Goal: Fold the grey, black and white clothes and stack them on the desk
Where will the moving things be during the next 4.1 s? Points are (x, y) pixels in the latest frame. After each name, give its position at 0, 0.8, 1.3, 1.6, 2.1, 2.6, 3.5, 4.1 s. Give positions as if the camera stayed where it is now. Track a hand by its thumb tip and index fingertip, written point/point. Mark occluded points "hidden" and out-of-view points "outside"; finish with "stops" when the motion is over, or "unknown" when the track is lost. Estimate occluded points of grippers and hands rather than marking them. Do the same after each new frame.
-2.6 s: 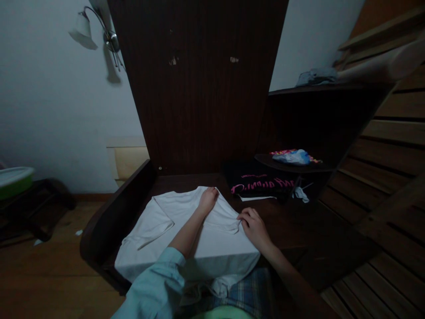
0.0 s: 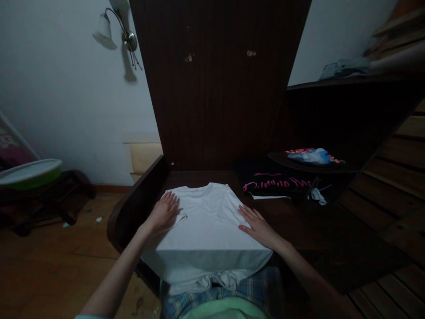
white T-shirt: (207, 230) (204, 230) (209, 231) (210, 233) (210, 232) (219, 233) (211, 232) (215, 233)
left hand: (178, 204)/(177, 196) (183, 207)/(174, 198) (183, 198)/(181, 193) (164, 203)/(162, 206) (169, 214)/(163, 217) (204, 220)/(203, 216) (166, 249)/(166, 247) (209, 268)/(212, 262)
right hand: (239, 227)/(235, 211) (216, 205)/(222, 194) (215, 197)/(221, 188) (189, 221)/(186, 206) (190, 220)/(188, 209) (198, 196)/(197, 198) unknown

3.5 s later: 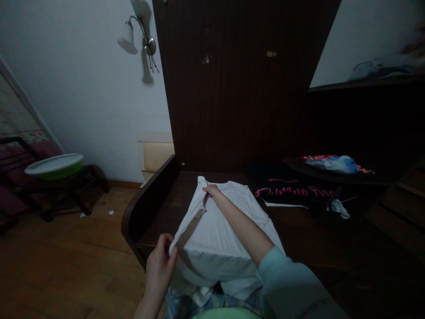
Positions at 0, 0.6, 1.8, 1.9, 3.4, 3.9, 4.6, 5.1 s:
left hand: (175, 248)/(175, 247) (217, 273)/(221, 267) (236, 208)/(241, 208) (236, 205)/(241, 208) (227, 180)/(228, 180) (222, 183)/(219, 176) (223, 190)/(223, 188) (210, 227)/(209, 224)

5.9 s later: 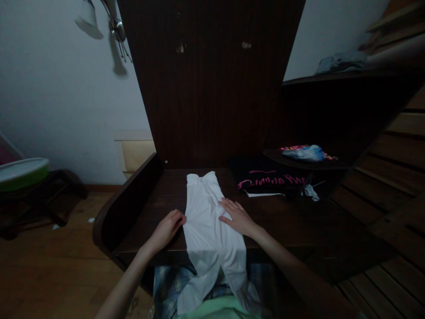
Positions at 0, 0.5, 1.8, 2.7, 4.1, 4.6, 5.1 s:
white T-shirt: (212, 231) (212, 231) (208, 216) (208, 200) stops
left hand: (185, 220)/(185, 226) (199, 226)/(202, 217) (203, 220)/(202, 206) (202, 193)/(200, 186) (190, 184)/(193, 186) (190, 186)/(193, 187) (196, 239)/(198, 241)
right hand: (220, 218)/(218, 203) (218, 219)/(219, 204) (213, 220)/(215, 206) (212, 192)/(214, 185) (214, 194)/(218, 199) (208, 203)/(211, 205) (197, 207)/(193, 199)

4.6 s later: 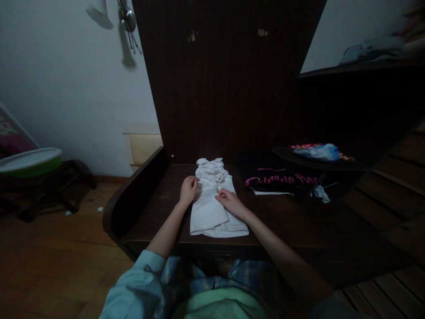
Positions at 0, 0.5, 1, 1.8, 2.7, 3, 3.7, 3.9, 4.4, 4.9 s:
left hand: (196, 180)/(199, 182) (202, 233)/(204, 234) (194, 225)/(195, 221) (198, 217)/(198, 218) (192, 230)/(195, 220) (187, 229)/(191, 223) (179, 229)/(183, 229) (184, 236)/(192, 227) (215, 245)/(229, 228) (226, 251)/(227, 220)
right hand: (214, 198)/(217, 200) (203, 202)/(199, 193) (198, 190)/(194, 182) (199, 190)/(196, 183) (211, 219)/(208, 211) (207, 220)/(203, 210) (207, 233)/(204, 223) (216, 240)/(212, 221) (237, 229)/(233, 227) (232, 241)/(224, 240)

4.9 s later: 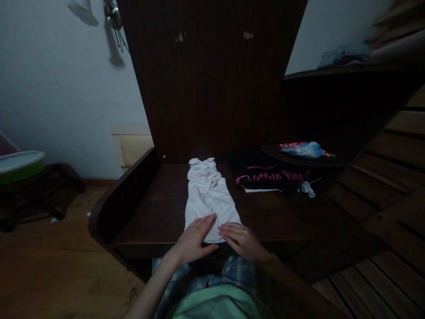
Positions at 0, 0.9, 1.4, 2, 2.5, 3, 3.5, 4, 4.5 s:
left hand: (217, 248)/(218, 218) (208, 251)/(223, 242) (207, 251)/(223, 244) (209, 250)/(224, 242) (188, 187)/(188, 190) (187, 185)/(187, 186) (185, 183)/(185, 184) (184, 182)/(185, 185) (187, 186)/(188, 179)
right hand: (223, 239)/(215, 238) (217, 194)/(213, 190) (204, 186)/(203, 182) (198, 186)/(197, 181) (199, 188)/(196, 182) (200, 188)/(196, 185) (200, 190)/(196, 185) (199, 192)/(194, 186) (198, 193)/(195, 181)

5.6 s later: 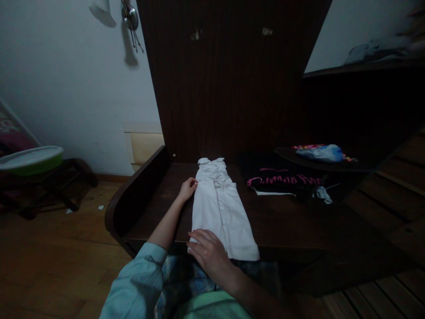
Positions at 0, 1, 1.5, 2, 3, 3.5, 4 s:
left hand: (196, 185)/(198, 184) (211, 194)/(215, 191) (211, 198)/(216, 199) (211, 199)/(217, 200) (212, 197)/(218, 196) stops
right hand: (189, 252)/(184, 247) (216, 242)/(217, 222) (218, 190)/(222, 193) (216, 188)/(216, 193) (228, 232)/(226, 229) (228, 236)/(221, 234) (229, 230)/(222, 224)

